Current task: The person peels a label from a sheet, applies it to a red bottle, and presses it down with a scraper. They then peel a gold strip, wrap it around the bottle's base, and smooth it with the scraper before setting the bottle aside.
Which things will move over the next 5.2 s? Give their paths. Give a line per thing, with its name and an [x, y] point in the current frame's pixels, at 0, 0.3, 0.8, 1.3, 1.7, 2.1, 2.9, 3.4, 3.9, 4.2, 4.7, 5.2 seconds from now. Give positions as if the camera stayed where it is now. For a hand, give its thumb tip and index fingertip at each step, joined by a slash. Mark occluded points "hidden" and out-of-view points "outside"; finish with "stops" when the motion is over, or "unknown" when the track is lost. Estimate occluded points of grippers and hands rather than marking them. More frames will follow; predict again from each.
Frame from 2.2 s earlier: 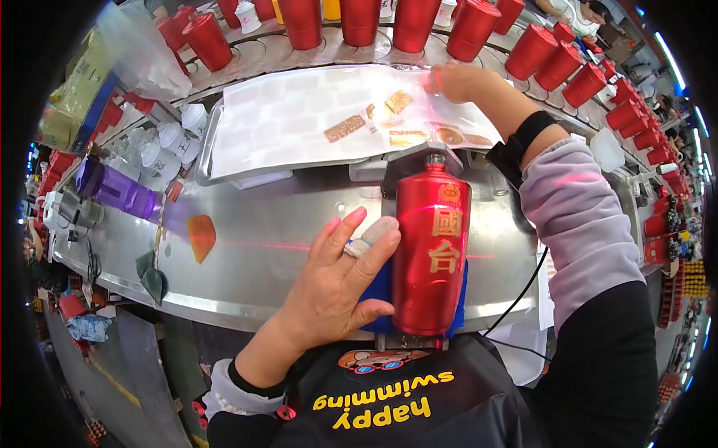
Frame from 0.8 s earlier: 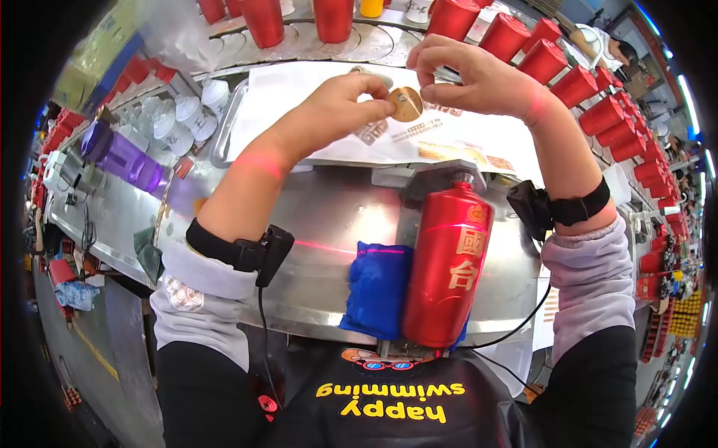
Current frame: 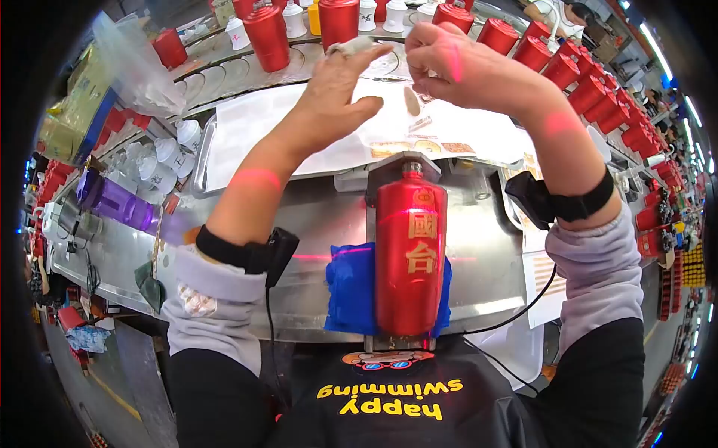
gold label strip with round medallion: [412, 102] [418, 230] [414, 297] [414, 293] stops
left hand: [377, 97]/[380, 55] [398, 239]/[402, 232] [392, 297]/[384, 296] [394, 294]/[383, 294] [396, 294]/[382, 294] [395, 293]/[381, 295] [395, 293]/[378, 294] [392, 293]/[375, 293] [391, 293]/[376, 292] [382, 290]/[376, 288] [380, 287]/[379, 290] [389, 290]/[367, 269]
right hand: [423, 82]/[427, 74] [467, 220]/[494, 204] [447, 294]/[460, 293] [451, 279]/[449, 282] [451, 282]/[450, 283] [442, 288]/[451, 287] [438, 289]/[448, 288] [440, 287]/[447, 286] [427, 296]/[448, 286] stops

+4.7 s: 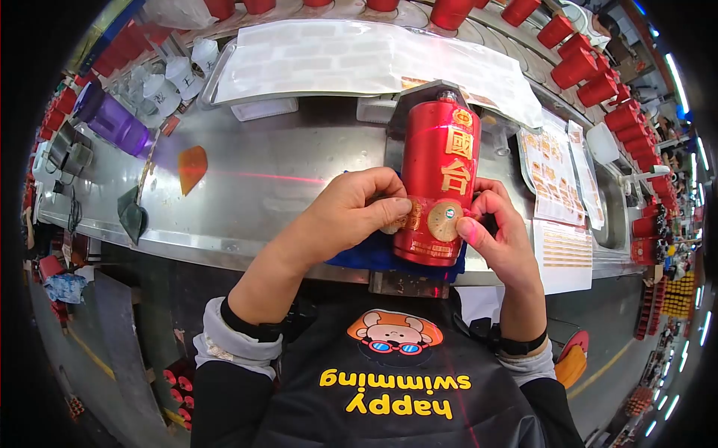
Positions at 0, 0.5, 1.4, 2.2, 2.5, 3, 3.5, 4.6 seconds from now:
left hand: [409, 205]/[405, 212] [416, 212]/[390, 191] [414, 207]/[391, 162] [417, 201]/[394, 160] [424, 202]/[394, 161] [416, 269]/[383, 188] [421, 263]/[399, 197] [379, 227]/[374, 167]

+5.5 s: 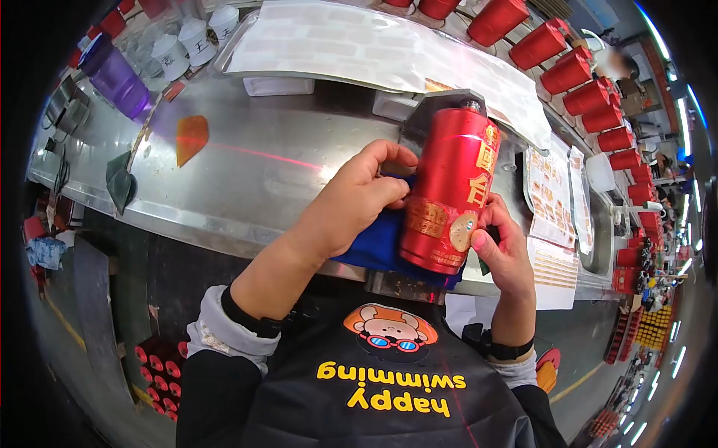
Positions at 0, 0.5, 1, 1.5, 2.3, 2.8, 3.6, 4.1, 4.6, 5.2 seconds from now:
red bottle with gold characters: [451, 188] [452, 189] [452, 189] [451, 189] [454, 189] [454, 189] [453, 189] [460, 190] [468, 192] [476, 194]
gold label strip with round medallion: [462, 231] [461, 231] [462, 231] [461, 230] [462, 231] [463, 230] [468, 224] [436, 221] [442, 223] [478, 241]
dark green scraper: [484, 262] [488, 262] [489, 263] [489, 264] [488, 265] [488, 265] [487, 265] [504, 239] [511, 236] [524, 237]
left hand: [403, 187]/[415, 161] [396, 197]/[400, 191] [393, 181]/[397, 176] [419, 242]/[404, 180] [437, 277]/[433, 215] [435, 273]/[427, 209] [435, 267]/[466, 233] [431, 267]/[411, 189] [472, 237]/[442, 153] [466, 232]/[481, 218]
right hand: [470, 237]/[479, 235] [471, 236]/[477, 234] [473, 236]/[477, 234] [472, 236]/[478, 233] [472, 236]/[478, 236] [473, 235]/[478, 236] [473, 236]/[478, 235] [482, 240]/[482, 238] [485, 239]/[486, 238] [489, 251]/[499, 245]

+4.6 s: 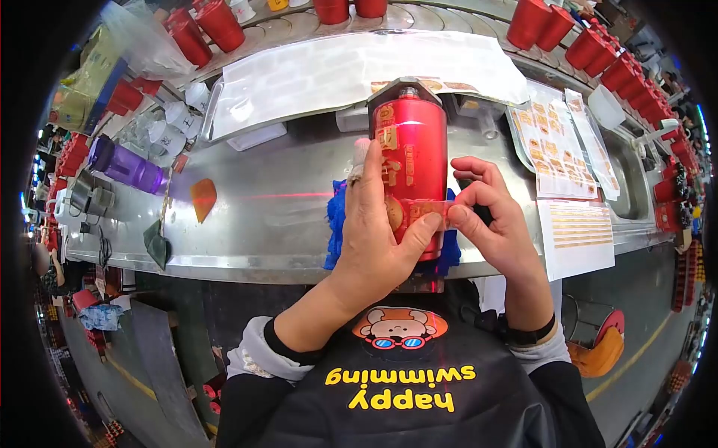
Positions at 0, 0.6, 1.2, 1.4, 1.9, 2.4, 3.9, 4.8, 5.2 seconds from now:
gold label strip with round medallion: [395, 213] [435, 220] [439, 221] [439, 222] [436, 224] [426, 217] [416, 214] stops
dark green scraper: [478, 205] [489, 202] [492, 204] [492, 204] [488, 204] [493, 207] hidden [474, 211] [473, 211]
left hand: [429, 217]/[375, 150] [421, 215]/[429, 197] [421, 212]/[424, 195] [416, 216]/[422, 200] [412, 222]/[429, 209] [410, 212]/[418, 199] [418, 204]/[376, 144] [404, 193]/[376, 145] [419, 198]/[377, 145]
right hand: [447, 216]/[454, 214] [452, 227]/[461, 218] [458, 226]/[465, 218] [458, 228]/[466, 219] [455, 243]/[461, 234] [457, 230]/[466, 221] unknown

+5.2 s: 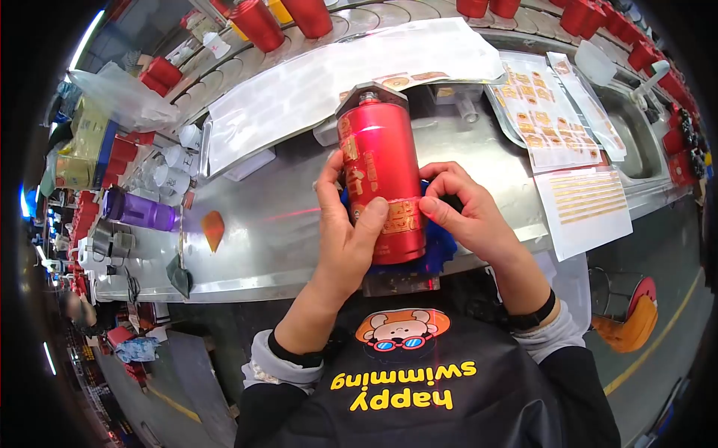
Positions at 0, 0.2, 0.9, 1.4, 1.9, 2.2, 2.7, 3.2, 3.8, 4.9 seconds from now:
gold label strip with round medallion: [393, 216] [384, 218] [387, 217] [393, 217] [393, 217] [385, 218] [386, 217] [388, 216] [360, 222] [361, 221]
dark green scraper: [450, 203] [451, 202] [473, 183] [449, 203] [441, 201] [458, 210] [454, 214] [441, 199] [401, 274] [429, 213]
left hand: [383, 201]/[343, 157] [421, 266]/[350, 178] [413, 279]/[346, 198] [414, 267]/[374, 197] [411, 263]/[378, 196] [404, 259]/[363, 199] [399, 253]/[429, 217] [376, 256]/[356, 212] [384, 261]/[320, 204] [374, 254]/[345, 218]
right hand: [422, 206]/[428, 204] [425, 203]/[428, 205] [455, 188]/[452, 169] [455, 211]/[443, 174] [442, 226]/[420, 197] [457, 213]/[454, 166] [451, 207]/[453, 183] [432, 217]/[426, 194] [417, 244]/[404, 225] [422, 215]/[419, 198]

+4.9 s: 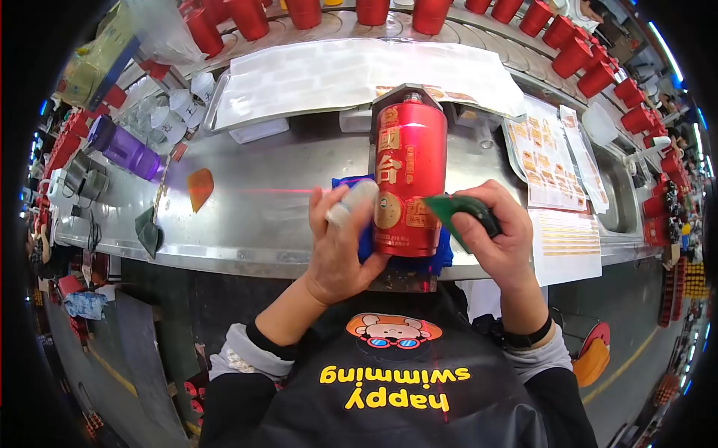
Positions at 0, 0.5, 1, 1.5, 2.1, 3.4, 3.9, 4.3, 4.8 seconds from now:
gold label strip with round medallion: [388, 209] [404, 205] [411, 210] [410, 210] [413, 206] [424, 211] [400, 209] [415, 206] [413, 210]
dark green scraper: [460, 215] [425, 217] [425, 284] [453, 258] [448, 244] [441, 241] [428, 211] [404, 233] [463, 190]
left hand: [389, 246]/[379, 202] [395, 250]/[349, 176] [394, 259]/[355, 180] [391, 226]/[362, 168] [400, 270]/[412, 230] [393, 254]/[350, 179] [406, 252]/[369, 176] [407, 254]/[373, 176] [390, 218]/[365, 163]
right hand: [452, 216]/[455, 199] [436, 200]/[438, 182] [441, 286]/[433, 272] [446, 254]/[451, 240] [451, 234]/[446, 227] [437, 241]/[434, 226] [434, 217]/[435, 197] [427, 246]/[421, 231] [450, 191]/[452, 183]

